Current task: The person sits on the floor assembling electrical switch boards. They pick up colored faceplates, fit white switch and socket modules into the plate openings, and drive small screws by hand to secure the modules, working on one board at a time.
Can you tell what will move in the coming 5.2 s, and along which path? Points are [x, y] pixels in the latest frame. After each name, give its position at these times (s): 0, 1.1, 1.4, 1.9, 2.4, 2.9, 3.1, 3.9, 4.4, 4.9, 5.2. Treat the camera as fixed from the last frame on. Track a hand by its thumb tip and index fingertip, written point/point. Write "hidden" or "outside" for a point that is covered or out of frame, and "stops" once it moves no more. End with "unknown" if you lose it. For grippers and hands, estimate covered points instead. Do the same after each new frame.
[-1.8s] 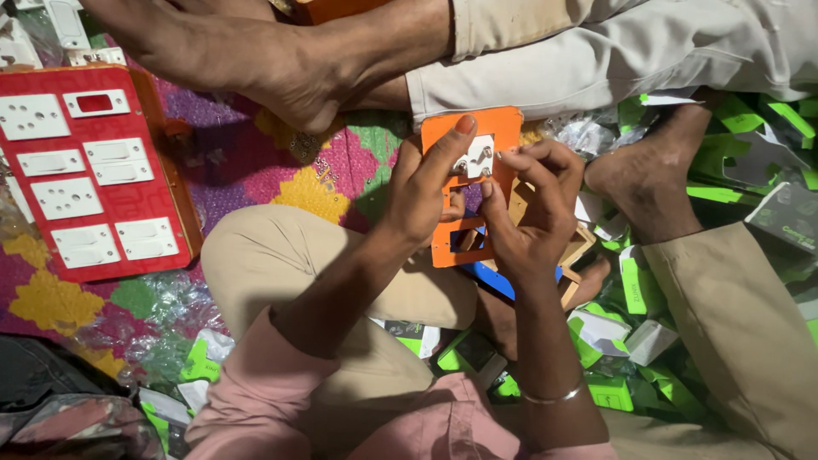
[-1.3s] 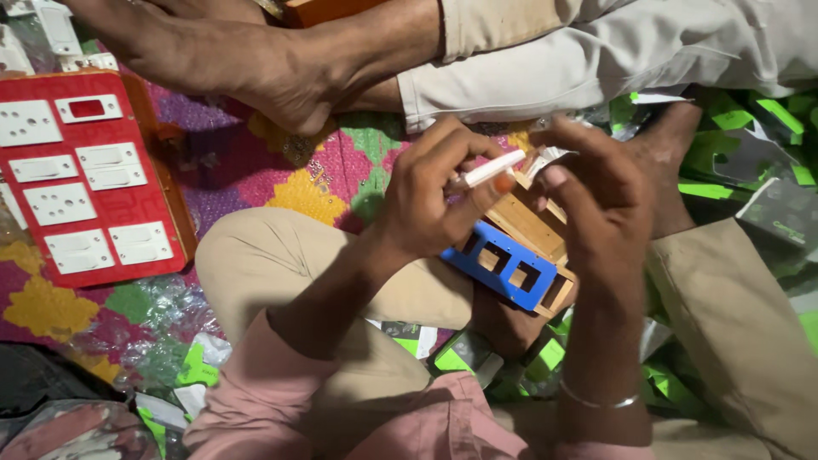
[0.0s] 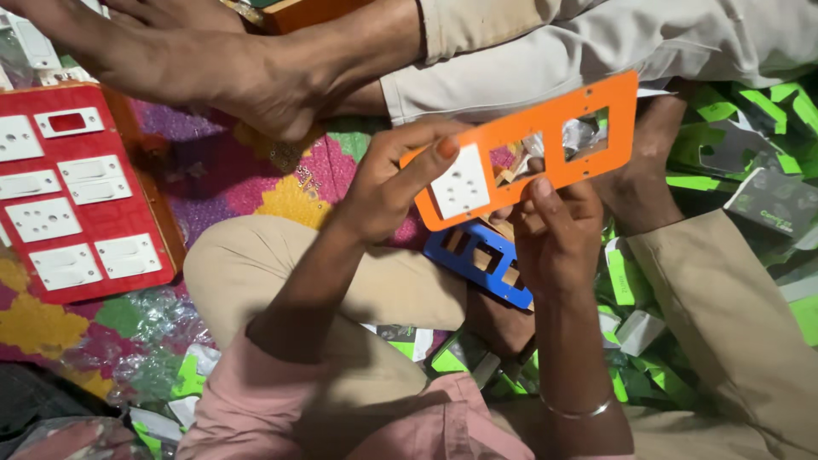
orange faceplate with white socket: [524, 151] [363, 60] [376, 55] [381, 58] [398, 63] [428, 82] [450, 87] [480, 128] [482, 127] [449, 97] [445, 96]
white switch module: hidden hidden hidden hidden [571, 133] [568, 183] [538, 193] [471, 135] [471, 137] [439, 105] [434, 102]
left hand: [446, 142]/[475, 139] [260, 135]/[255, 43] [313, 181]/[216, 42] [320, 184]/[231, 55] [255, 86]/[349, 64] [298, 88]/[388, 82] [328, 88]/[413, 95] [438, 134]/[452, 107] [456, 147]/[452, 110] [419, 113]/[413, 83] [409, 104]/[410, 84]
right hand: [542, 183]/[534, 163] [551, 164]/[561, 156] [543, 142]/[557, 134] [588, 120]/[600, 118] [559, 134]/[566, 127] [585, 183]/[565, 172] [554, 182]/[538, 174] [474, 127]/[484, 112] [485, 132]/[486, 107] [491, 145]/[496, 139] [442, 144]/[454, 140]

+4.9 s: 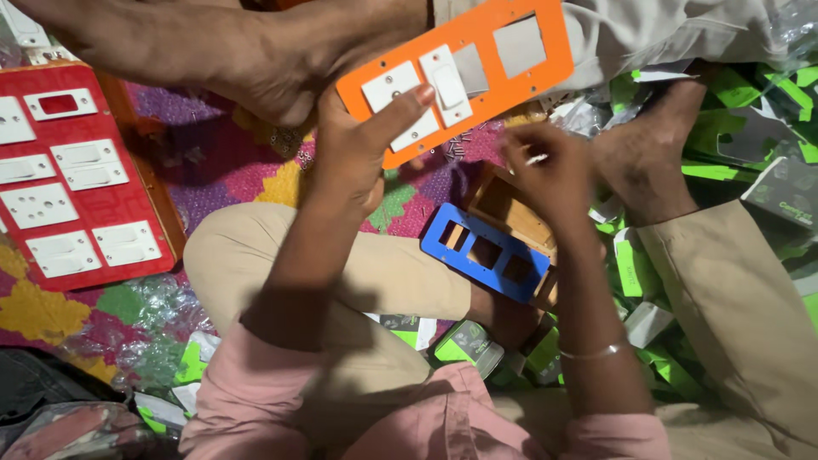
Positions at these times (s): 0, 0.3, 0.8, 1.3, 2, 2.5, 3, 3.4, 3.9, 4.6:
orange faceplate with white socket: [458, 77] [453, 75] [460, 77] [466, 77] [461, 82] [461, 83] [461, 83] [460, 85] [472, 90] [507, 123]
white switch module: [446, 86] [441, 82] [449, 85] [455, 89] [453, 88] [452, 88] [452, 89] [451, 90] [464, 99] [497, 132]
left hand: [425, 94]/[418, 62] [414, 85]/[416, 62] [421, 89]/[423, 72] [425, 93]/[428, 67] [425, 94]/[428, 72] [425, 93]/[428, 76] [426, 93]/[428, 77] [425, 94]/[428, 78] [433, 104]/[435, 71] [470, 130]/[478, 100]
right hand: [499, 130]/[505, 123] [447, 129]/[460, 124] [454, 143]/[462, 114] [511, 145]/[517, 129] [551, 168]/[551, 155] [513, 133]/[519, 125] [539, 123]/[547, 119] [457, 147]/[471, 140] [528, 160]/[538, 149] [521, 118]/[519, 103]

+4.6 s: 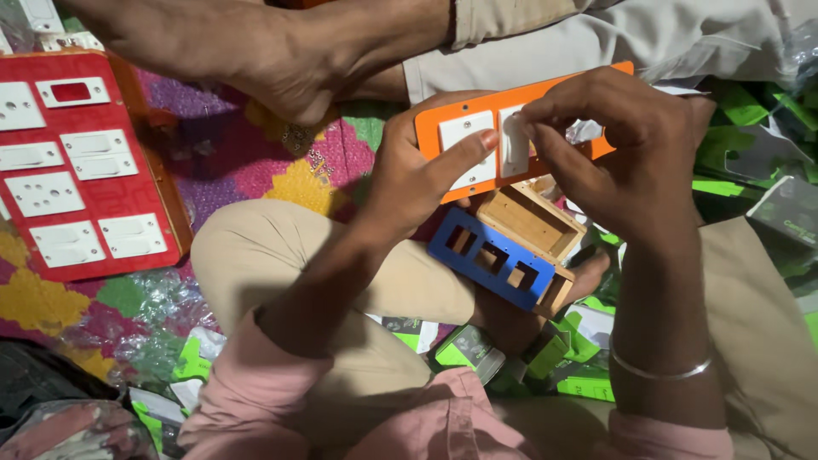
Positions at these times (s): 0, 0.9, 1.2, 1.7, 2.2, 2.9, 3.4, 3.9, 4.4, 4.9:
orange faceplate with white socket: [524, 133] [527, 142] [525, 142] [523, 148] [514, 156] [447, 85] [456, 93] [476, 92] [496, 102] [509, 104]
white switch module: [514, 141] [518, 146] [516, 146] [513, 154] [509, 161] [440, 71] [450, 81] [472, 87] [492, 100] [506, 103]
small metal screw: [520, 116] [526, 119] [524, 120] [517, 131] [514, 135] [454, 41] [465, 51] [487, 57] [506, 70] [519, 75]
small metal screw: hidden hidden hidden hidden hidden hidden hidden [586, 140] [489, 133] [494, 141]
left hand: [487, 138]/[496, 108] [493, 146]/[497, 110] [493, 146]/[494, 109] [494, 152]/[498, 115] [484, 150]/[490, 124] [408, 71]/[419, 49] [409, 74]/[437, 68] [435, 90]/[463, 81] [456, 102]/[476, 88] [471, 119]/[485, 108]
right hand: [540, 128]/[539, 113] [540, 133]/[550, 102] [535, 136]/[538, 118] [533, 138]/[535, 126] [527, 147]/[525, 133] [518, 109]/[523, 99] [452, 141]/[450, 114] [577, 145]/[588, 135] [499, 156]/[500, 133] [507, 169]/[510, 141]

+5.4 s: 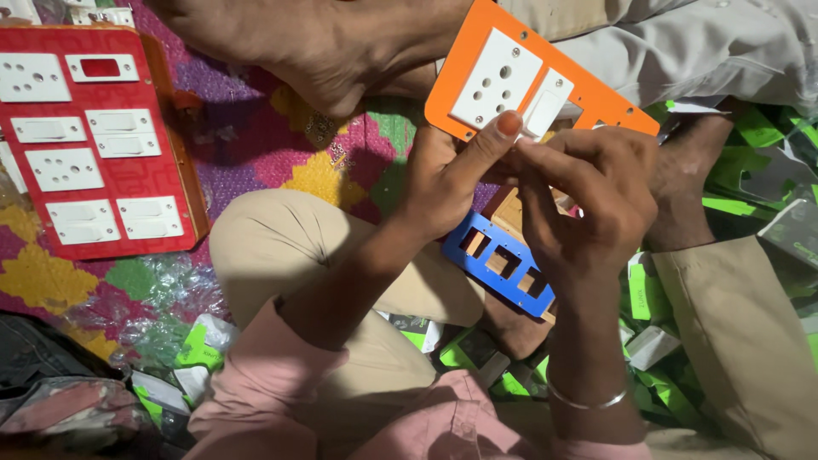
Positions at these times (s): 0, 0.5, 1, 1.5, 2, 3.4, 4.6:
orange faceplate with white socket: [544, 109] [543, 110] [567, 123] [596, 154] [607, 136] [343, 47] [393, 12]
white switch module: [544, 107] [540, 111] [568, 120] [572, 153] [573, 141] hidden hidden
small metal screw: [559, 83] [558, 81] [586, 92] hidden hidden hidden hidden
small metal screw: [524, 138] [520, 142] [552, 152] hidden hidden hidden hidden
left hand: [505, 127]/[523, 126] [504, 120]/[517, 105] [545, 182]/[502, 59] [518, 209]/[577, 181] [546, 203]/[594, 165] [308, 65]/[315, 42] [306, 54]/[342, 4]
right hand: [527, 170]/[532, 142] [591, 151]/[639, 115] [685, 134]/[659, 159] [709, 104]/[688, 131] [730, 42]/[694, 81] [310, 122]/[317, 87] [368, 50]/[315, 4]

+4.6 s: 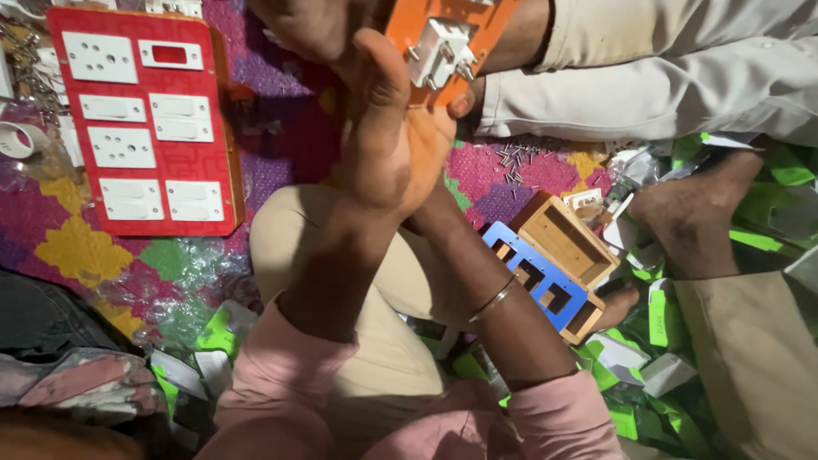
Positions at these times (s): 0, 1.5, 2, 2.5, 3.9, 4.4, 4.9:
orange faceplate with white socket: [458, 26] [602, 69] [611, 78] [612, 86] stops
white switch module: hidden [582, 83] [591, 94] [594, 99] [588, 103] stops
left hand: [372, 58]/[408, 14] [476, 102]/[534, 90] [490, 113]/[543, 91] [502, 126]/[543, 93] [489, 108]/[557, 116] [490, 113]/[552, 112] [491, 111]/[553, 109]
right hand: [429, 60]/[385, 12] [589, 121]/[617, 105] [596, 126]/[622, 111] [601, 132]/[625, 124] [591, 148]/[620, 132] [592, 151]/[620, 139] [588, 150]/[625, 138]

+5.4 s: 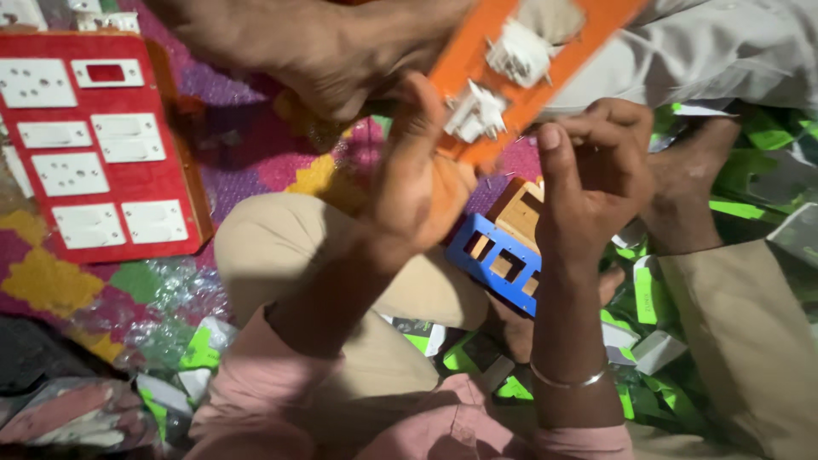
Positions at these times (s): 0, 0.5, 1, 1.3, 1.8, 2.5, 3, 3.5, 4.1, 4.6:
orange faceplate with white socket: [534, 41] [298, 43] [343, 38] [444, 20] [566, 113] [516, 127] [465, 121] [483, 130] [490, 133] [493, 136]
white switch module: [519, 54] [493, 37] [467, 20] [451, 9] [541, 124] [526, 134] [469, 117] [486, 133] [490, 136] [495, 141]
left hand: [402, 88]/[454, 66] [215, 115]/[239, 47] [244, 81]/[317, 37] [340, 67]/[383, 45] [468, 99]/[514, 95] [442, 129]/[493, 87] [416, 77]/[465, 98] [450, 92]/[493, 105] [454, 96]/[502, 105] [462, 96]/[505, 108]
right hand: [543, 132]/[558, 122] [336, 145]/[339, 119] [313, 121]/[313, 75] [409, 153]/[423, 143] [682, 113]/[694, 112] [626, 102]/[642, 98] [568, 136]/[575, 132] [535, 150]/[542, 132] [534, 151]/[541, 133] [533, 156]/[543, 128]

